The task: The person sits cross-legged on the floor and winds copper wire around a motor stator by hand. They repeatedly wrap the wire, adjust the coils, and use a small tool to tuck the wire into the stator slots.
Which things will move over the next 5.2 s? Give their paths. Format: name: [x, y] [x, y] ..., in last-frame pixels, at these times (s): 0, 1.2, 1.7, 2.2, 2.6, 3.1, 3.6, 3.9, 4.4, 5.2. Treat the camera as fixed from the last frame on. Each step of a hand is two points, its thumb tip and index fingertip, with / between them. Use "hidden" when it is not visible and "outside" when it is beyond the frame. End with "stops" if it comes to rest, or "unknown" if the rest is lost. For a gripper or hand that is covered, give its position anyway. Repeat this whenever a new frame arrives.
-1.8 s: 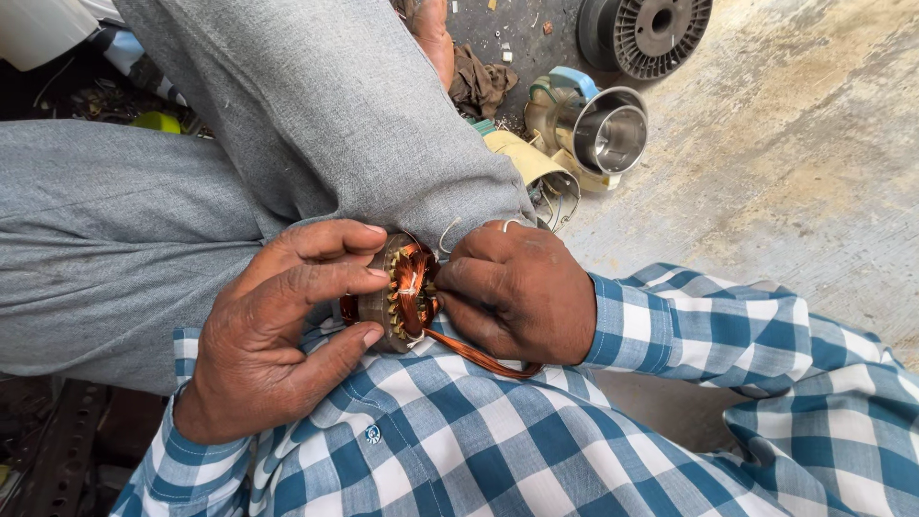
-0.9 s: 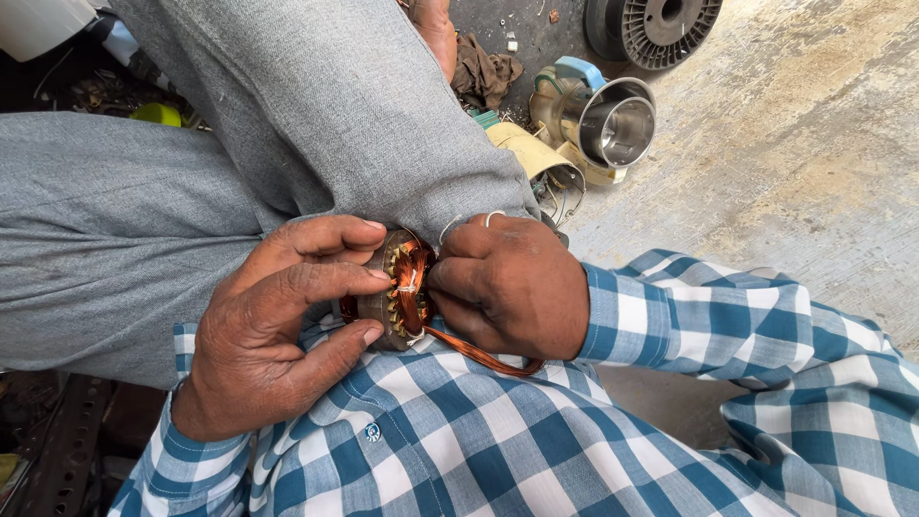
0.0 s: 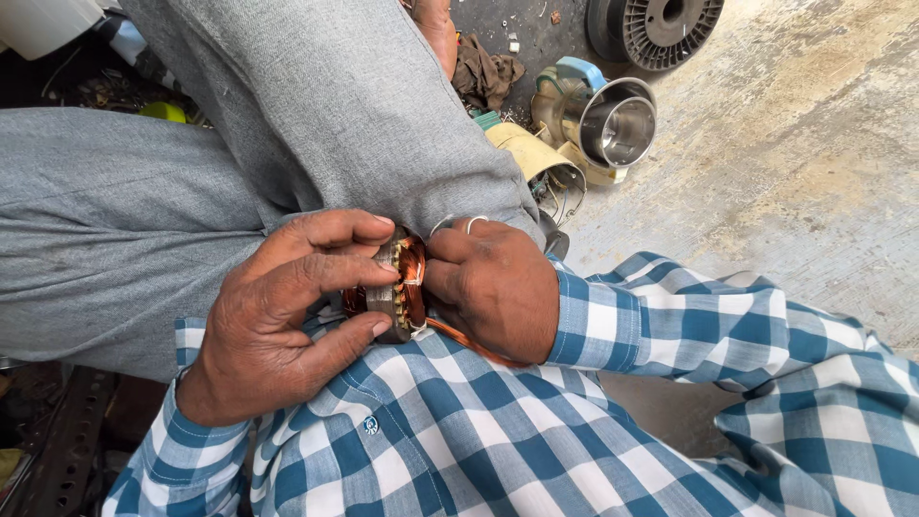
motor stator with copper windings: [388, 286] [388, 282] [385, 286] [382, 290] [385, 294] [378, 315] [381, 297] [365, 187] [376, 138] [335, 170]
left hand: [393, 327]/[392, 269] [352, 296]/[363, 281] [350, 310]/[368, 303] [360, 308]/[370, 300] [340, 353]/[339, 259] [417, 376]/[368, 265] [440, 313]/[350, 314] [432, 203]/[336, 129] [436, 305]/[187, 137] [361, 243]/[318, 220]
right hand: [420, 311]/[426, 288] [472, 320]/[433, 280] [473, 319]/[429, 282] [464, 319]/[425, 284] [460, 318]/[425, 295] [448, 321]/[440, 299] [444, 250]/[449, 230] [408, 283]/[398, 155] [443, 166]/[419, 52] [414, 197]/[358, 146]

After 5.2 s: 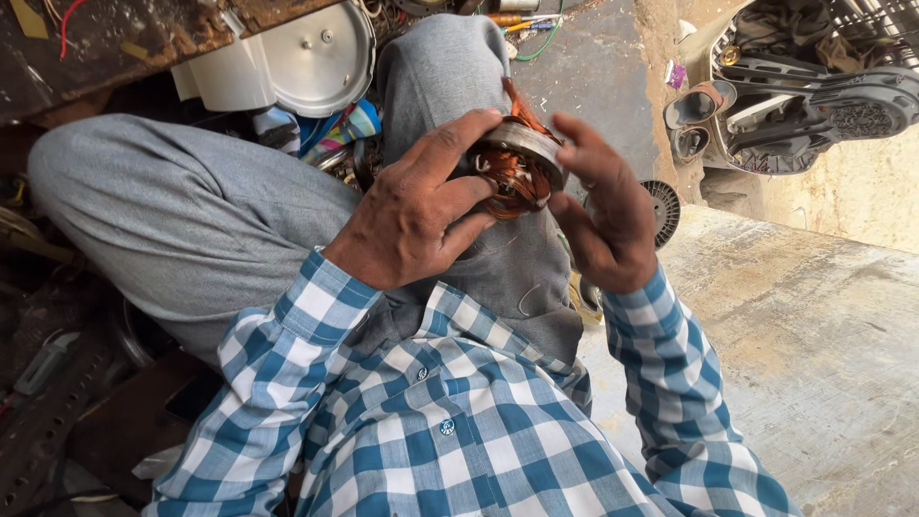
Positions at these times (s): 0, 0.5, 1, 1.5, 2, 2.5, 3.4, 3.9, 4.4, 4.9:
motor stator with copper windings: [515, 167] [519, 167] [516, 166] [516, 164] [518, 166] [520, 164] [530, 168] [534, 160] [537, 169] [529, 164]
left hand: [490, 226]/[479, 197] [493, 221]/[479, 195] [492, 209]/[476, 200] [488, 197]/[462, 190] [492, 215]/[476, 194] [493, 210]/[477, 192] [491, 219]/[511, 189] [507, 206]/[506, 199] [508, 207]/[496, 215] [496, 199]/[506, 195]
right hand: [553, 196]/[560, 147] [507, 225]/[502, 202] [500, 213]/[511, 201] [495, 219]/[508, 207] [523, 212]/[512, 208] [517, 219]/[508, 211] [521, 217]/[518, 213] [522, 213]/[531, 178] [522, 214]/[522, 183] [523, 211]/[522, 194]

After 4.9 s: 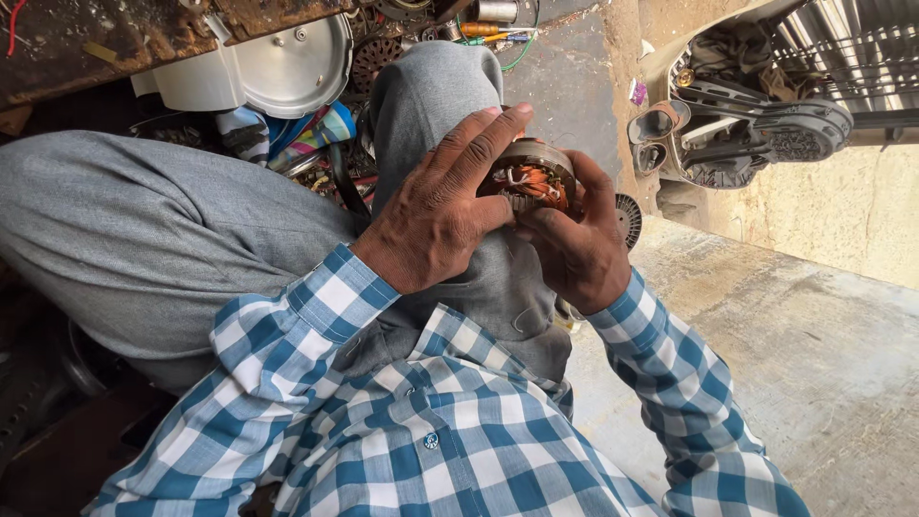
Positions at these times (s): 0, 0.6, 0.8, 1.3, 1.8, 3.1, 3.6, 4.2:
motor stator with copper windings: [528, 181] [516, 190] [554, 180] [475, 203] [376, 323] [325, 341] [339, 353] [347, 362]
left hand: [497, 213]/[506, 210] [478, 228]/[476, 211] [502, 234]/[475, 138] [451, 213]/[476, 156] [364, 319]/[403, 276] [299, 289]/[336, 289] [331, 316]/[356, 295] [312, 333]/[352, 304]
right hand: [521, 226]/[521, 209] [513, 237]/[516, 216] [539, 228]/[552, 216] [570, 353]/[616, 294] [710, 284]/[639, 177] [520, 238]/[508, 276] [509, 256]/[487, 293] [413, 339]/[407, 309]

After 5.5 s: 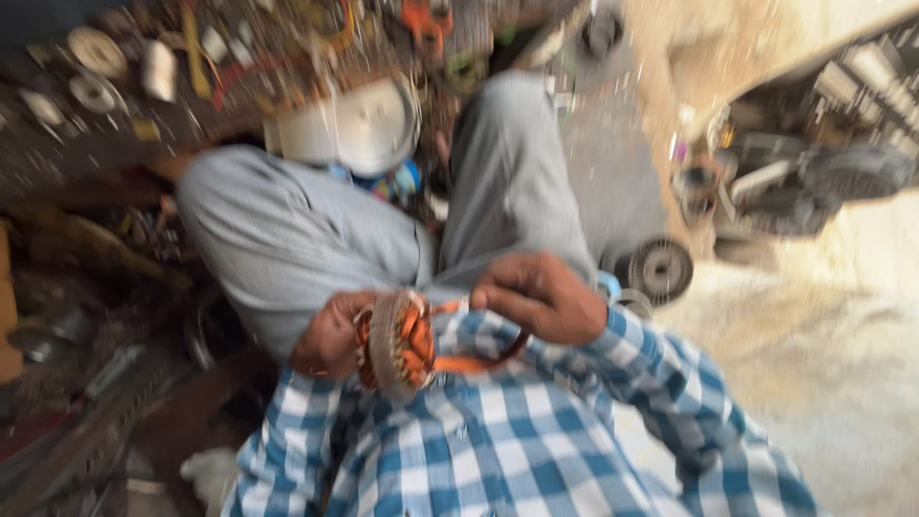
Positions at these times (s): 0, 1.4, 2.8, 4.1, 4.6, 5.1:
motor stator with copper windings: [396, 346] [445, 361] [532, 349] [517, 332] [507, 328] [511, 318]
left hand: [376, 323]/[411, 302] [426, 332]/[457, 307] [566, 319]/[608, 293] [485, 337]/[493, 339] [482, 331]/[487, 333] [478, 326]/[487, 322]
right hand: [481, 301]/[481, 311] [577, 251]/[528, 251] [588, 335]/[569, 346] [593, 355]/[582, 352] [560, 358]/[556, 346] [565, 343]/[565, 328]

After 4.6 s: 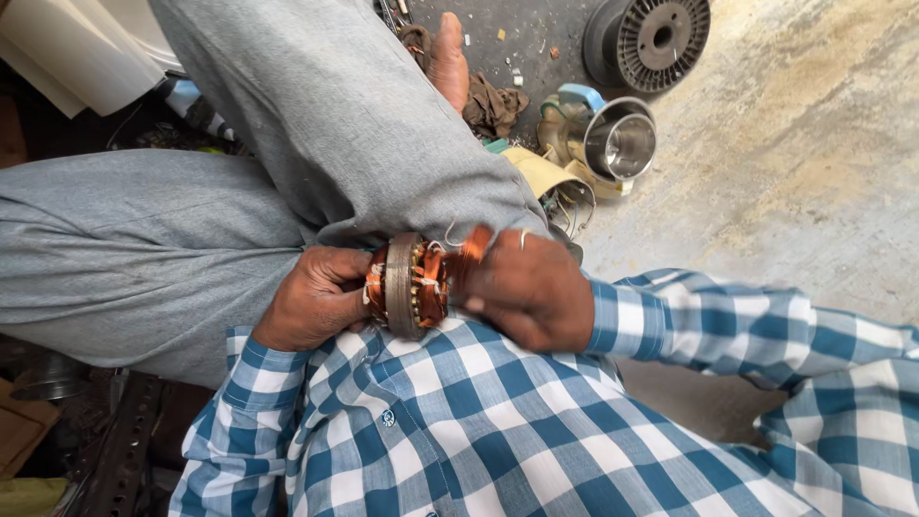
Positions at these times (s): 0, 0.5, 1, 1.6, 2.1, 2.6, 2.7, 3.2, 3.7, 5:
motor stator with copper windings: [408, 286] [400, 280] [400, 280] [407, 288] [405, 287] [405, 279] [394, 273] [392, 284] [395, 278] [395, 286]
left hand: [388, 293]/[400, 287] [381, 290]/[389, 280] [402, 288]/[397, 282] [413, 294]/[412, 282] [406, 299]/[410, 287] [385, 297]/[404, 272] [386, 289]/[399, 264] [386, 288]/[390, 276] [391, 288]/[391, 272] [391, 291]/[388, 280]
right hand: [477, 306]/[466, 295] [468, 294]/[460, 277] [461, 313]/[455, 288] [459, 315]/[445, 290] [459, 314]/[440, 295] [479, 320]/[442, 285] [472, 318]/[448, 287] [473, 315]/[436, 288] [469, 297]/[436, 265] [450, 300]/[430, 270]

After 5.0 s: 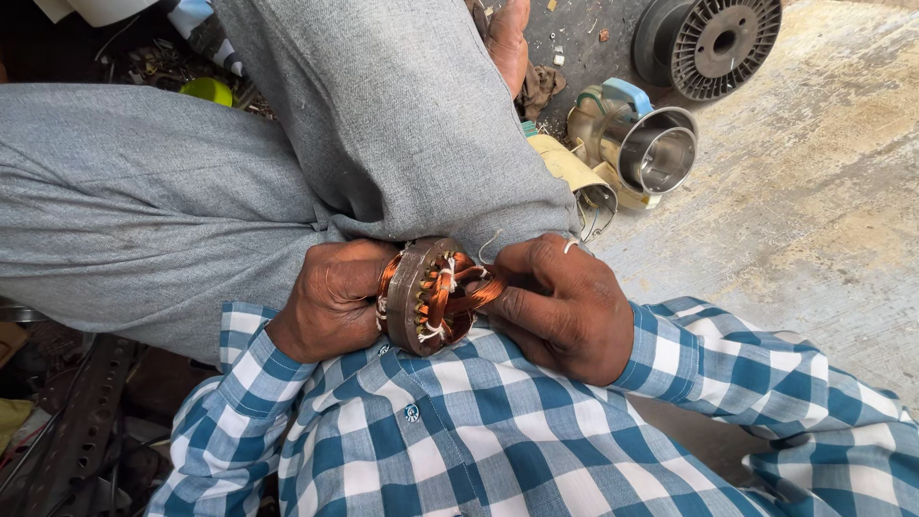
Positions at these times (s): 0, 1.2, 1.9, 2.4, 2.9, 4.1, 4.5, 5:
left hand: [419, 297]/[418, 286] [420, 288]/[408, 278] [422, 292]/[428, 277] [434, 284]/[411, 282] [438, 288]/[412, 276] [425, 287]/[421, 286] [427, 287]/[416, 288] [409, 299]/[427, 299]
right hand: [483, 319]/[470, 290] [477, 311]/[477, 282] [493, 313]/[500, 297] [479, 315]/[490, 295] [505, 320]/[490, 299] [508, 308]/[498, 287] [510, 311]/[491, 296] [518, 314]/[498, 299]

